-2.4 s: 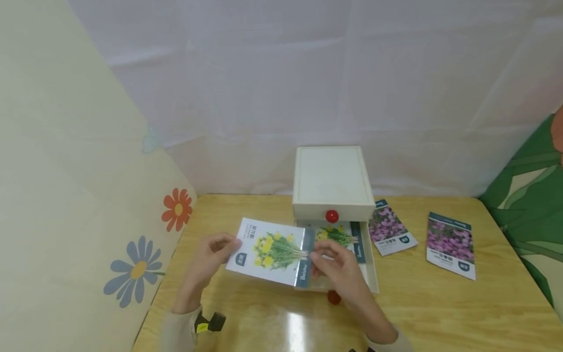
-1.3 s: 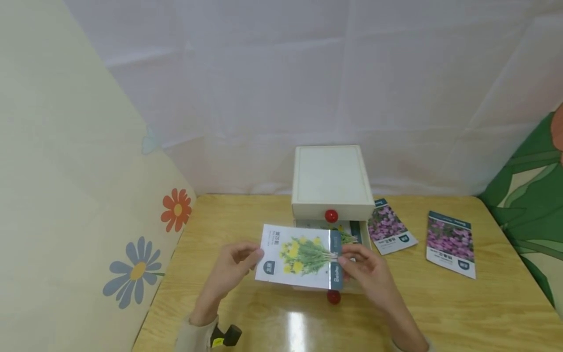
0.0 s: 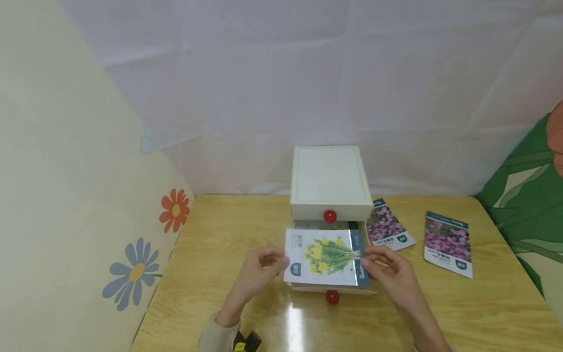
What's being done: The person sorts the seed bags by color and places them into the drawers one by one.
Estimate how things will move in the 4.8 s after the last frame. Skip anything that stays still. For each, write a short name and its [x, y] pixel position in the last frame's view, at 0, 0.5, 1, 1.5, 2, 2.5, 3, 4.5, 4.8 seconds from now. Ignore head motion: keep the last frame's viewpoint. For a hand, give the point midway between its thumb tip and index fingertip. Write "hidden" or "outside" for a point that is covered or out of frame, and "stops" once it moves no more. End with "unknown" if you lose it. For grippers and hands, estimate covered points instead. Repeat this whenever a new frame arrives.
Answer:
left hand: [291, 263] [297, 266] [300, 269] [301, 268] [300, 268] [298, 266] [296, 255] [298, 199] [299, 199]
right hand: [367, 259] [373, 262] [373, 261] [374, 259] [372, 261] [374, 264] [370, 274] [330, 307] [330, 308]

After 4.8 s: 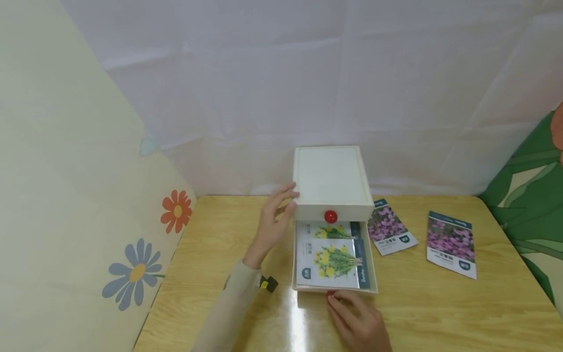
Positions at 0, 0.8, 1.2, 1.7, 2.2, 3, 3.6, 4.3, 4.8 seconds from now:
white drawer with red knob: [335, 287] [335, 285] [335, 279] [334, 275] [334, 270] [333, 262] [333, 256] [332, 247] [332, 241]
right hand: [331, 309] [332, 305] [332, 299] [332, 293] [331, 289] [330, 278] [330, 273] [329, 262] [327, 254]

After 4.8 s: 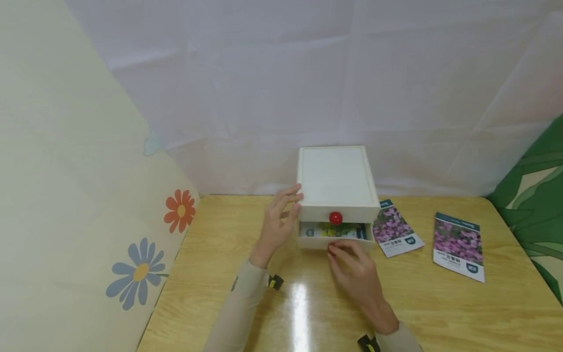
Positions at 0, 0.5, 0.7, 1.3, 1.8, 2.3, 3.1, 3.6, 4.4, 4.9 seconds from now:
white drawer with red knob: [337, 242] [336, 237] [336, 234] [336, 231] stops
right hand: [332, 255] [333, 250] [333, 248] [332, 241] [332, 239] [332, 238] [333, 237] [339, 243] [333, 245] [334, 245]

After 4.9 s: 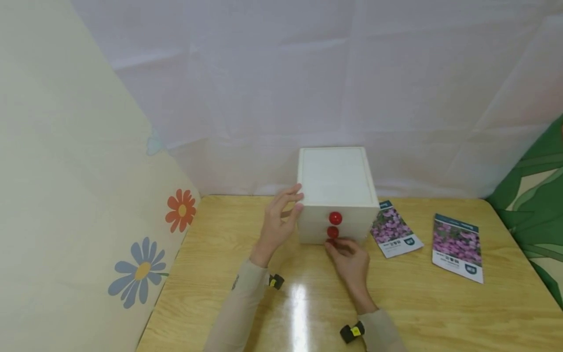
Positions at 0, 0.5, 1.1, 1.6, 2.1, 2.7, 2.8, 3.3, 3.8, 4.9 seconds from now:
white drawer with red knob: [333, 241] [332, 240] [332, 241] [332, 241] [332, 243] [333, 245] [333, 245] [333, 246] [333, 250] [334, 258]
right hand: [333, 245] [333, 246] [334, 246] [334, 248] [334, 253] [334, 259] [334, 260] [335, 263] [335, 268] [337, 285]

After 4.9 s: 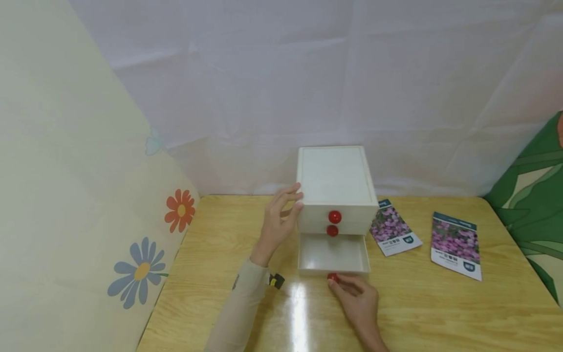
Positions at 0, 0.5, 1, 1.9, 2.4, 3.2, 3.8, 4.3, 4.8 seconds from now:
white drawer with red knob: [333, 256] [334, 261] [335, 264] [334, 269] [336, 270] [339, 280] stops
left hand: [305, 201] [305, 201] [305, 201] [305, 201] [305, 202] [304, 203] [317, 221] [341, 234] [361, 246]
right hand: [336, 283] [337, 294] [337, 300] [336, 310] [337, 311] [356, 309] [391, 279] [405, 260] [411, 247]

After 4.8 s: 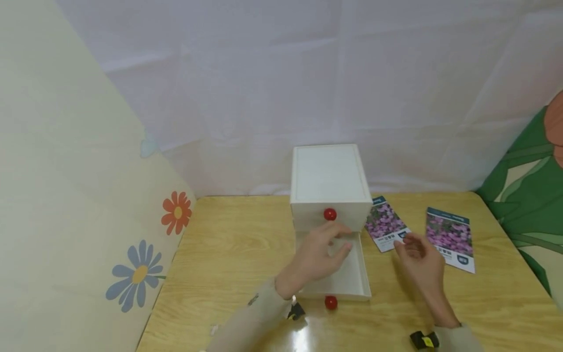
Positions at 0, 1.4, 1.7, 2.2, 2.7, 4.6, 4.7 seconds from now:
purple flower seed bag: [387, 224] [387, 224] [387, 225] [392, 227] [403, 231] [432, 256] [432, 256]
left hand: [356, 241] [368, 242] [372, 243] [388, 245] [398, 240] stops
right hand: [405, 242] [410, 234] [410, 233] [424, 231] [441, 235] [472, 249] [473, 250]

